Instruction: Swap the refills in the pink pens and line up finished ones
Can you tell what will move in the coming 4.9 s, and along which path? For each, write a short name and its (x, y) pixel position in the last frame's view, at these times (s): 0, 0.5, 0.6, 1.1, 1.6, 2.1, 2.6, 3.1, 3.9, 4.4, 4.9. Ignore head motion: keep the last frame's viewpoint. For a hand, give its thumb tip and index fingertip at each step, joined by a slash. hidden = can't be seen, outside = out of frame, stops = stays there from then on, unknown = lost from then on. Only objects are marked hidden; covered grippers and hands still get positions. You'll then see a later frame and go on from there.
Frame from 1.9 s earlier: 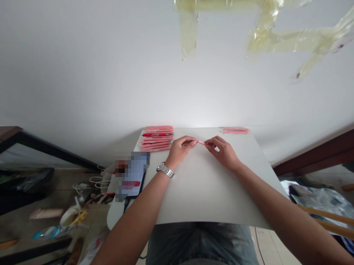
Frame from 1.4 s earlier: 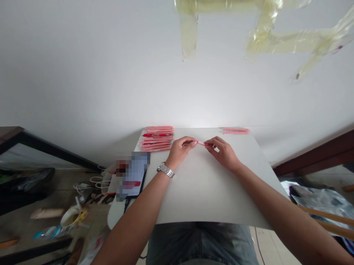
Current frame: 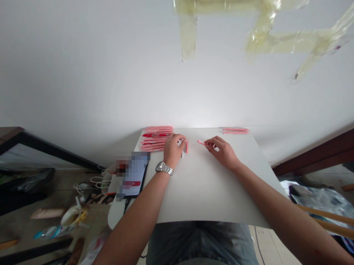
left hand: (185, 140)/(186, 140) (185, 141)/(185, 141) (185, 141)/(186, 141) (191, 145)/(191, 144) (191, 143)/(192, 144) (191, 139)/(192, 139) (194, 141)/(195, 141) (196, 142)/(197, 142) (192, 140)/(193, 139) (185, 140)/(187, 139) (185, 142)/(188, 141)

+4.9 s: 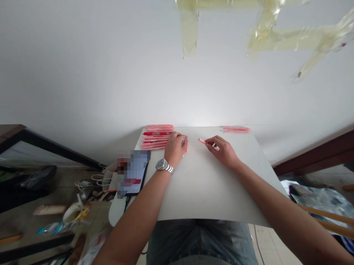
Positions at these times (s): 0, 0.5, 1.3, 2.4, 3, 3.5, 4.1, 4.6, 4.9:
left hand: (186, 141)/(188, 140) (188, 140)/(188, 141) (189, 139)/(187, 141) (192, 138)/(192, 138) (193, 139)/(195, 138) (196, 141)/(197, 140) (196, 142)/(197, 141) (195, 140)/(197, 139) (188, 139)/(190, 137)

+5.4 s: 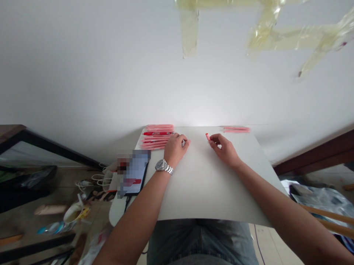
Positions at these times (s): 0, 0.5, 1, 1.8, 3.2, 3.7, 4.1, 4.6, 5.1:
left hand: (189, 141)/(187, 143) (190, 142)/(187, 144) (190, 142)/(187, 144) (184, 141)/(183, 141) (184, 142)/(183, 141) (181, 140)/(178, 142) (181, 140)/(178, 144) (180, 141)/(177, 145) (179, 143)/(176, 145)

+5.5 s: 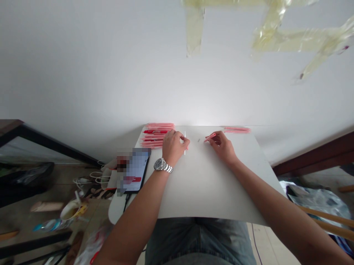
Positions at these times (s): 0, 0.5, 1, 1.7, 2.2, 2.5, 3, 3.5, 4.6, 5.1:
white pen refill: (185, 143) (190, 139) (190, 134) (197, 137) (197, 138) hidden hidden hidden (180, 134) (180, 132)
left hand: (185, 139)/(183, 141) (189, 136)/(186, 137) (190, 137)/(194, 137) (201, 147)/(203, 142) (202, 147)/(202, 142) (203, 147)/(202, 143) (202, 147)/(200, 147) (198, 146)/(197, 147) (184, 138)/(183, 140) (179, 133)/(185, 129)

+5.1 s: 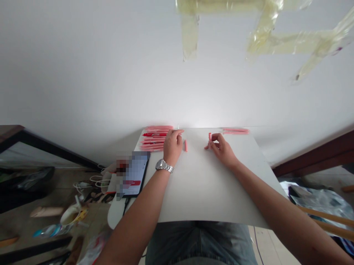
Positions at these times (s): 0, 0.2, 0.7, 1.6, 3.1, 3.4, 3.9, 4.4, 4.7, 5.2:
white pen refill: (179, 135) (183, 136) (187, 135) (195, 138) (200, 135) stops
small metal pen spring: hidden hidden hidden hidden hidden hidden hidden (184, 144) (186, 145) (184, 135)
left hand: (178, 136)/(184, 132) (182, 133)/(180, 129) (185, 132)/(182, 132) (197, 139)/(196, 139) (188, 134)/(189, 134) (183, 138)/(185, 137) (183, 141)/(183, 142) (185, 141)/(184, 142) (184, 142)/(183, 144) (182, 137)/(183, 138)
right hand: (210, 142)/(211, 141) (210, 142)/(210, 140) (207, 146)/(206, 144) stops

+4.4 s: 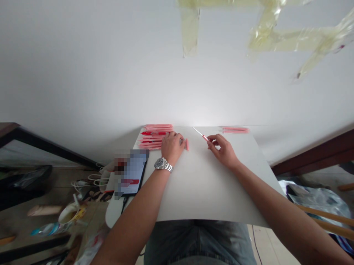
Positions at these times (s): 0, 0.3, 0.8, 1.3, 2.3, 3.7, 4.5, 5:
small metal pen spring: (183, 143) (185, 143) (183, 134) (184, 128) (187, 131) (189, 133) (193, 132) (193, 132)
left hand: (185, 140)/(184, 141) (183, 140)/(183, 142) (182, 136)/(183, 137) (183, 134)/(184, 129) (185, 131)/(184, 130) (190, 134)/(187, 131) (188, 140)/(189, 137) (190, 142)/(190, 141)

